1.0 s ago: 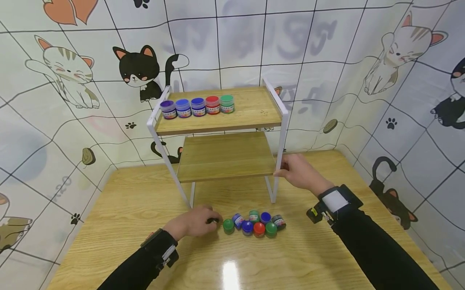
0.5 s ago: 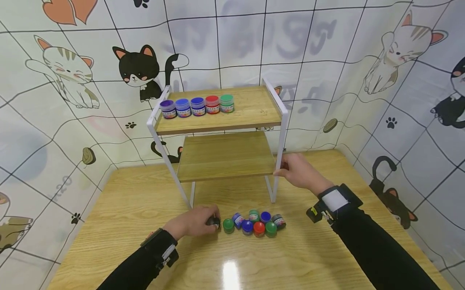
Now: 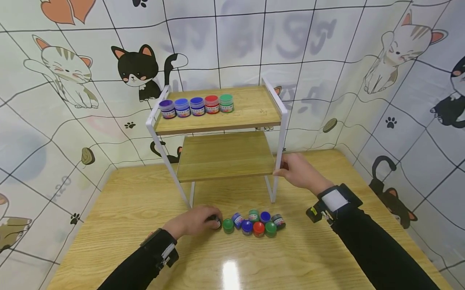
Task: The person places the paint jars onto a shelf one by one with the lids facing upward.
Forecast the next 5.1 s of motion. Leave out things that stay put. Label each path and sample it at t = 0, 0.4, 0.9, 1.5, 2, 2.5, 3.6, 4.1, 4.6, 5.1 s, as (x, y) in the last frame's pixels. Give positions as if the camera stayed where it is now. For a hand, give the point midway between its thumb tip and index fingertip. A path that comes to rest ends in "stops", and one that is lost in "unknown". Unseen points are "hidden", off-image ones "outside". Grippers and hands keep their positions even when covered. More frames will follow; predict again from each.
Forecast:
black-lidded paint jar: (215, 221) (216, 221) (216, 220) (218, 215) (222, 212) (228, 206) (241, 183) (247, 163) (252, 142) (248, 113)
left hand: (222, 223) (222, 221) (222, 220) (224, 214) (228, 210) (235, 204) (249, 183) (255, 165) (261, 143) (256, 112)

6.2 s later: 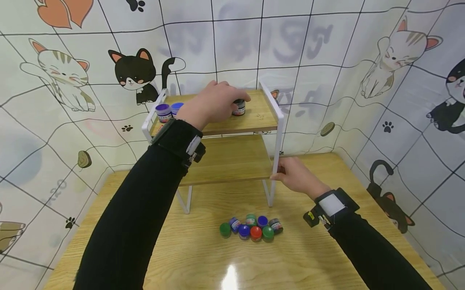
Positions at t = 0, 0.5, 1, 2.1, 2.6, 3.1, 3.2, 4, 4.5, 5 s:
left hand: (247, 103) (248, 101) (254, 107) (256, 164) (246, 187) (243, 208) (242, 212) (240, 224) (234, 227) (228, 228)

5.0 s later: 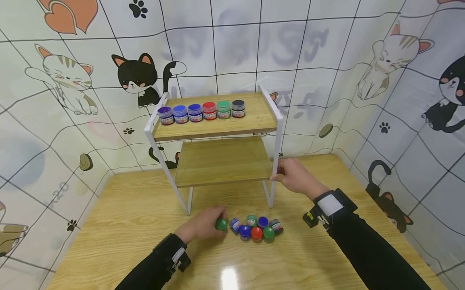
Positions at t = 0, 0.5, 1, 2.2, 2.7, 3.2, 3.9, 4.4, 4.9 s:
green paint jar: (222, 225) (223, 223) (222, 221) (222, 220) (223, 220) (222, 221) (222, 220) (222, 218) (224, 215)
left hand: (228, 228) (231, 227) (230, 226) (231, 221) (230, 222) (229, 224) (228, 222) (229, 219) (232, 217)

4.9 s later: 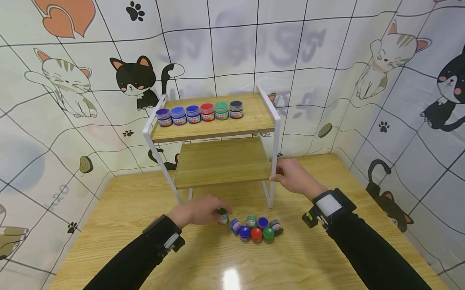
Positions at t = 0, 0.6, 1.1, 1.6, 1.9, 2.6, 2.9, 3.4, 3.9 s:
green paint jar: (222, 216) (227, 208) (240, 193) (254, 176) (261, 159) (260, 117) (257, 111) (252, 107) (252, 108)
left hand: (231, 218) (235, 210) (248, 196) (264, 179) (272, 161) (271, 116) (266, 108) (261, 105) (262, 106)

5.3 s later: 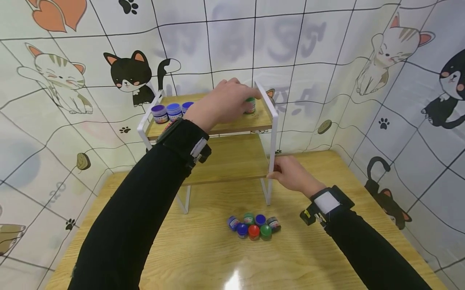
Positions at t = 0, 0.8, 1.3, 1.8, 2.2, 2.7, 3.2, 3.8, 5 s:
left hand: (261, 103) (256, 129) (247, 163) (228, 194) (225, 211) (232, 219) (237, 220) (238, 220) (237, 224)

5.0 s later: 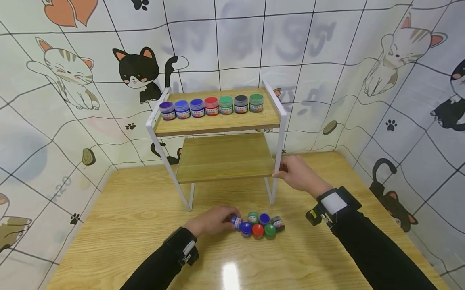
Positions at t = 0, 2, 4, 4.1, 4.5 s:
blue paint jar: (237, 222) (233, 216) hidden (199, 166) (194, 166)

